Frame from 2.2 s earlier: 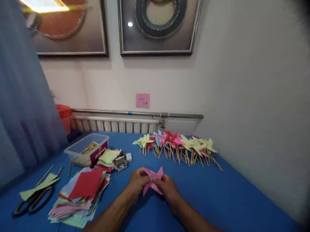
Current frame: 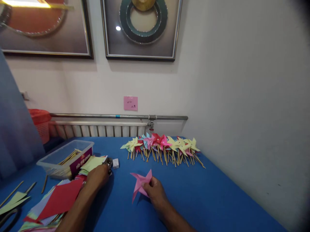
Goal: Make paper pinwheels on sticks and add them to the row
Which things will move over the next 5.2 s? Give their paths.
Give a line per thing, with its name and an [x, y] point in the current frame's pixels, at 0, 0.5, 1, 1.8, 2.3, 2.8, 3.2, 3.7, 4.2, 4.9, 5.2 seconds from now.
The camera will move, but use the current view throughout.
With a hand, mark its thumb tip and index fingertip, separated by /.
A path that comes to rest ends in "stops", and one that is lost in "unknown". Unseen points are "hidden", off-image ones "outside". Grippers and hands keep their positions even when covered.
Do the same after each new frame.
left hand: [106, 171]/[108, 174] [107, 174]/[109, 175] [108, 169]/[111, 171] [125, 178]/[126, 181] [119, 178]/[122, 179] [121, 180]/[123, 182] [122, 179]/[123, 182] [121, 180]/[123, 184] [122, 179]/[122, 183] [120, 183]/[124, 184] [120, 184]/[124, 185]

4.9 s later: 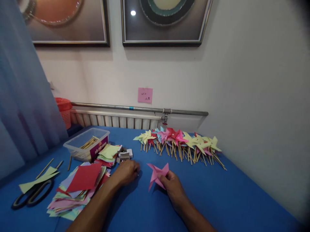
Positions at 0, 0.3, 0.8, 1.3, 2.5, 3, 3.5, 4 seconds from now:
metal thumbtack: hidden hidden [138, 174] hidden hidden [153, 170] hidden hidden
left hand: [134, 173]/[138, 174] [134, 174]/[138, 175] [133, 174]/[138, 177] [134, 173]/[139, 175] [137, 170]/[138, 172] [153, 170]/[152, 173] [154, 172]/[157, 176] [154, 172]/[156, 175]
right hand: [157, 173]/[156, 174] [157, 173]/[156, 173] [157, 173]/[157, 174] [157, 173]/[156, 173] [159, 172]/[157, 172] [159, 169]/[157, 168] [157, 169]/[155, 168] [156, 169]/[155, 168]

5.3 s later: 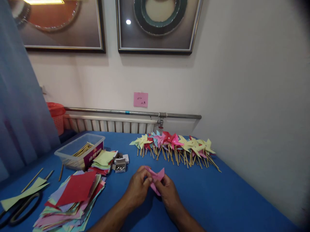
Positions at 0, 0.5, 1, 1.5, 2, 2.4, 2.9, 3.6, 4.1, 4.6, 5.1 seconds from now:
left hand: [150, 178]/[151, 182] [150, 177]/[150, 182] [150, 178]/[149, 182] [149, 178]/[149, 183] [150, 177]/[149, 182] [148, 174]/[147, 176] [152, 181]/[149, 181] stops

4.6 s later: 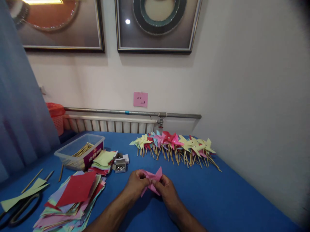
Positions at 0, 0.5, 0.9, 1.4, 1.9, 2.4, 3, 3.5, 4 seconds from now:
pink paper pinwheel: [152, 181] [153, 179] [152, 180] [152, 180] [153, 180] [154, 179] [154, 179] [157, 176] [156, 176]
left hand: [154, 180]/[152, 179] [154, 177]/[152, 181] [155, 180]/[153, 181] [156, 180]/[153, 180] [150, 173]/[147, 178] [152, 174]/[147, 179] [149, 173]/[146, 176] [154, 182]/[153, 171] [154, 182]/[154, 174]
right hand: [151, 179]/[149, 176] [152, 177]/[149, 173] [151, 177]/[148, 175] [151, 178]/[148, 175] [153, 177]/[150, 174] [153, 177]/[150, 175] [153, 177]/[150, 175] [156, 174]/[152, 171] [155, 174]/[151, 170]

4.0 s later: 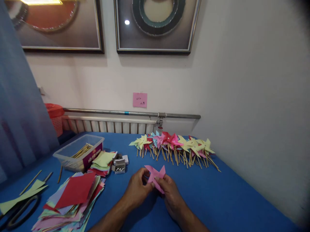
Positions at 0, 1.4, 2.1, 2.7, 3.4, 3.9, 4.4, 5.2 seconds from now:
pink paper pinwheel: [155, 177] [156, 181] [153, 182] [151, 185] [149, 179] [151, 177] [155, 178] [154, 178]
metal thumbtack: hidden hidden [152, 182] [150, 180] [147, 178] [150, 177] [153, 179] hidden
left hand: [154, 183]/[153, 175] [150, 182]/[155, 178] [145, 169]/[144, 165] [148, 185]/[152, 178] [148, 178]/[146, 173] [151, 175]/[147, 173] [152, 176]/[149, 174] [153, 179]/[148, 180]
right hand: [154, 175]/[150, 171] [149, 178]/[148, 179] [151, 178]/[148, 176] [148, 184]/[146, 179] [155, 176]/[153, 176] [151, 179]/[151, 177] unknown

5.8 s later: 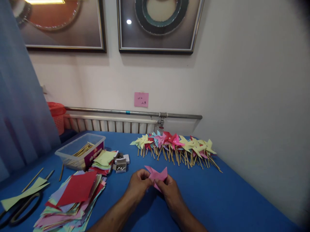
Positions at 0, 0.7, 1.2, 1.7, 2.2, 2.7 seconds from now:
left hand: [154, 177]/[149, 178] [149, 178]/[156, 176] [149, 178]/[155, 175] [148, 180]/[155, 180] stops
right hand: [154, 178]/[153, 176] [151, 180]/[151, 180] [151, 181]/[151, 180] stops

